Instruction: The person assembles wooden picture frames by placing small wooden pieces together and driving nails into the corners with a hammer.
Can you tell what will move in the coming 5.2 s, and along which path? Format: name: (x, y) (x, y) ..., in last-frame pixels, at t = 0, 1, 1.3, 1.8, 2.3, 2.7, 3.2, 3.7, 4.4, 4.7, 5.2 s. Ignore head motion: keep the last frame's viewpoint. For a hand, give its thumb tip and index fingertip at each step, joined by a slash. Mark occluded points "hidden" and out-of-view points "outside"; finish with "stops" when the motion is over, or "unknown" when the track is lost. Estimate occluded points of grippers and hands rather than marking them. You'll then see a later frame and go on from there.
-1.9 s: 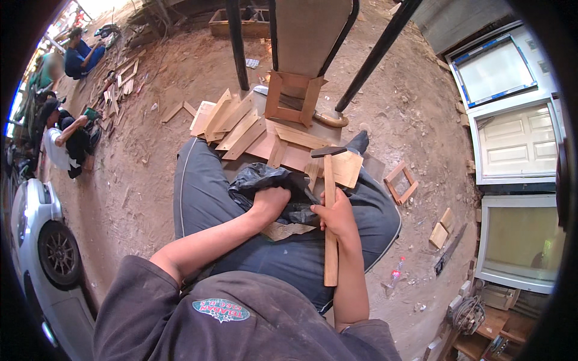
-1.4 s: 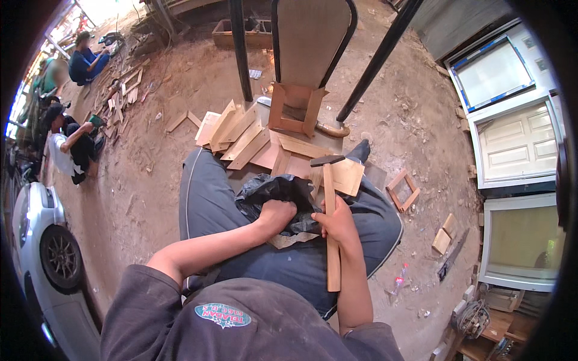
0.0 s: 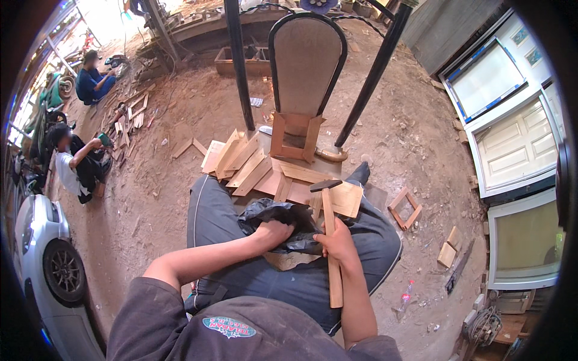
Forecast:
wooden-handled hammer: (331, 230) (328, 227) (297, 222) (310, 229) (359, 227) (364, 227) (362, 227) (359, 228) (382, 180) (372, 191) (364, 192)
black plastic bag: (279, 223) (278, 224) (268, 225) (271, 228) (272, 234) stops
small nail: hidden hidden hidden (251, 210) (298, 193) (309, 183) (319, 174) (322, 178) (323, 180) (326, 181) hidden
left hand: (284, 233)/(287, 228) (265, 240)/(265, 236) (236, 215)/(234, 213) (253, 210)/(253, 209) (296, 191)/(300, 192) (307, 180)/(309, 178) (320, 173)/(319, 170) (320, 178)/(317, 175) (322, 182)/(319, 179) (326, 183)/(322, 180) (327, 184)/(324, 182)
right hand: (313, 236)/(323, 227) (310, 231)/(319, 225) (283, 228)/(291, 226) (296, 234)/(301, 233) (352, 217)/(352, 220) (360, 215)/(358, 218) (356, 214)/(356, 219) (352, 215)/(351, 219) (375, 185)/(377, 191) (362, 192)/(375, 193) (357, 194)/(367, 195)

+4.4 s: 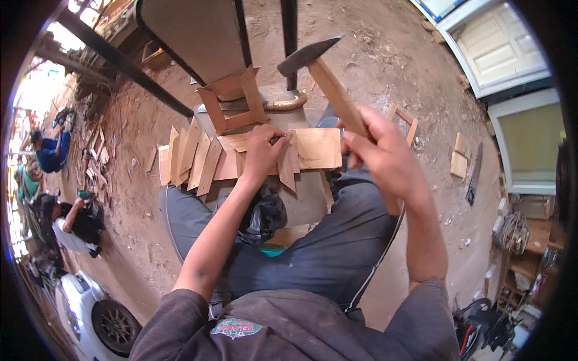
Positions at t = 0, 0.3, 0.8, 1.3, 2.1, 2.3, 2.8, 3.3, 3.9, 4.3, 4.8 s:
wooden-handled hammer: (352, 122) (350, 131) (341, 134) (341, 134) (347, 125) (347, 122) (337, 128) (339, 124) (337, 125) (327, 124) (327, 123)
left hand: (287, 139)/(283, 137) (292, 140)/(287, 138) (294, 140)/(289, 139) (293, 141)/(290, 139) (297, 150)/(279, 127) (304, 166)/(277, 139) (302, 156)/(277, 131) (305, 163)/(294, 134) (302, 152)/(281, 125) (297, 147)/(273, 125) (297, 148)/(274, 124)
right hand: (344, 132)/(350, 137) (337, 136)/(354, 133) (334, 139)/(347, 136) (334, 140)/(347, 137) (339, 131)/(355, 131) (339, 129)/(355, 130) (328, 135)/(345, 133) (331, 131)/(347, 131) (330, 130)/(344, 131) (323, 130)/(337, 130) (323, 130)/(338, 130)

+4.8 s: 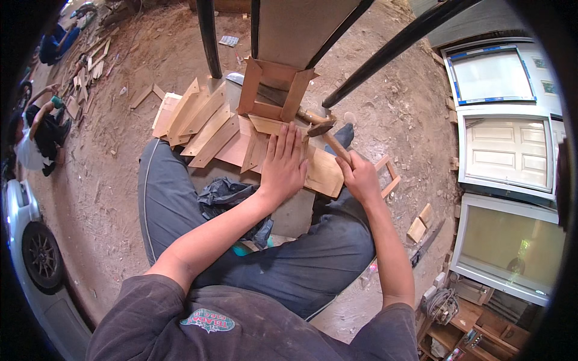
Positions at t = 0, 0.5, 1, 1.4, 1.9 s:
wooden-handled hammer: (344, 154) (350, 153) (355, 149) (324, 142) (321, 135)
left hand: (305, 162)/(297, 130) (308, 166)/(296, 131) (272, 163)/(264, 124) (259, 163)/(249, 131) (261, 164)/(251, 132)
right hand: (339, 159)/(349, 165) (345, 156)/(353, 163) (344, 152)/(354, 154) (309, 147)/(319, 126) (303, 147)/(316, 117)

